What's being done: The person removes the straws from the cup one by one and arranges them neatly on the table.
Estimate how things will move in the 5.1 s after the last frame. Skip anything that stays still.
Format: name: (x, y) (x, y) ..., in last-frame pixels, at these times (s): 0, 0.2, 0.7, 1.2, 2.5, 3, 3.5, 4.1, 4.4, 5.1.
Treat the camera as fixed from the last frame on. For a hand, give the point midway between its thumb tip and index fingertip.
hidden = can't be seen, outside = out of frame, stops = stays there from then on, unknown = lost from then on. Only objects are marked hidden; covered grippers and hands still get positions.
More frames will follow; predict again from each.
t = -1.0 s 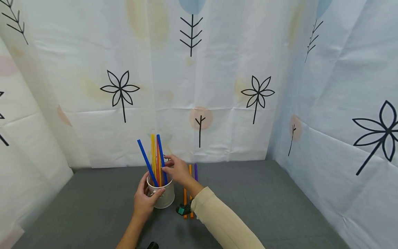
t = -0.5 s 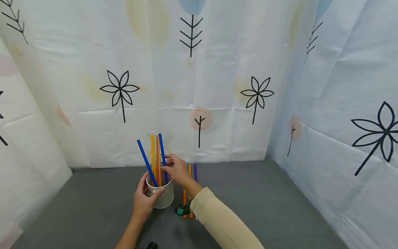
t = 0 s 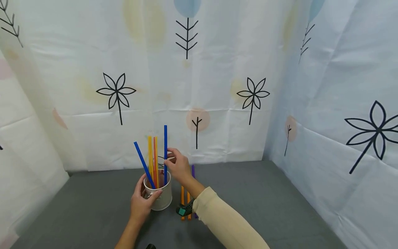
blue straw: (165, 155) (169, 152) (183, 141) (198, 144) (207, 186) (205, 190) (205, 192) (205, 192) (205, 192) (201, 190)
right hand: (164, 155) (167, 150) (182, 138) (197, 140) (204, 177) (203, 182) (201, 186) (203, 187) (202, 188) (196, 185)

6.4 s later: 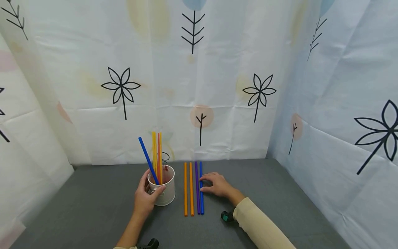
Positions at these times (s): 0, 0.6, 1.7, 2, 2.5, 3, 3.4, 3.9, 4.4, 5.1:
right hand: (199, 186) (199, 186) (197, 168) (192, 160) (179, 157) (163, 165) (155, 168) (152, 171) (150, 175) (150, 176)

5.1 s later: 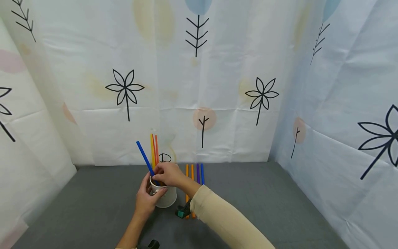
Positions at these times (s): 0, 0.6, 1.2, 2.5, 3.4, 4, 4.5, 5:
blue straw: (149, 164) (159, 157) (174, 144) (201, 159) (214, 185) (212, 190) stops
right hand: (152, 177) (159, 167) (172, 150) (201, 159) (212, 179) (210, 184) (209, 186) (207, 186)

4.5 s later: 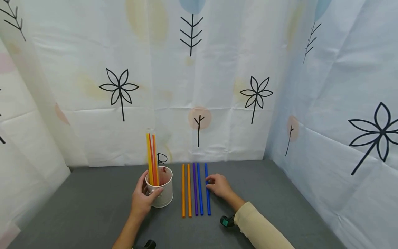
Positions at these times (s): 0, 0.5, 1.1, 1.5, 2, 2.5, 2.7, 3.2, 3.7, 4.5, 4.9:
blue straw: (208, 189) (209, 189) (207, 187) (207, 188) (206, 188) (206, 188) (204, 176) stops
right hand: (205, 184) (203, 185) (204, 185) (204, 185) (204, 186) (204, 185) (204, 179) (196, 167) (181, 161) (158, 161) (154, 162)

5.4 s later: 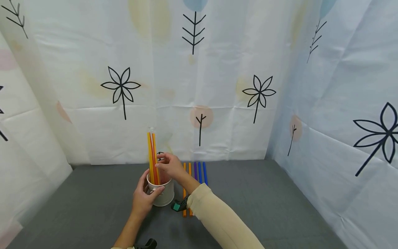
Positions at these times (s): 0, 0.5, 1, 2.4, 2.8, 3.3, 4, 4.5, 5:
thin yellow straw: (156, 158) (155, 158) (160, 158) (193, 136) (206, 152) (215, 172) (218, 186) (222, 187) (229, 186)
right hand: (154, 162) (154, 164) (159, 162) (194, 130) (205, 144) (213, 164) (217, 179) (221, 179) (228, 179)

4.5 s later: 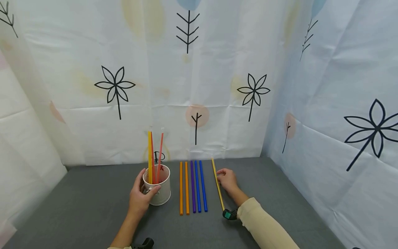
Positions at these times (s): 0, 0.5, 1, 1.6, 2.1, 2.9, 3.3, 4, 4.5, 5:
thin yellow straw: (218, 185) (225, 183) (234, 183) (236, 180) (235, 181) (236, 180) (234, 176) stops
right hand: (217, 177) (224, 177) (232, 177) (235, 177) (233, 178) (234, 177) (234, 174) (220, 159) (197, 153) (175, 154)

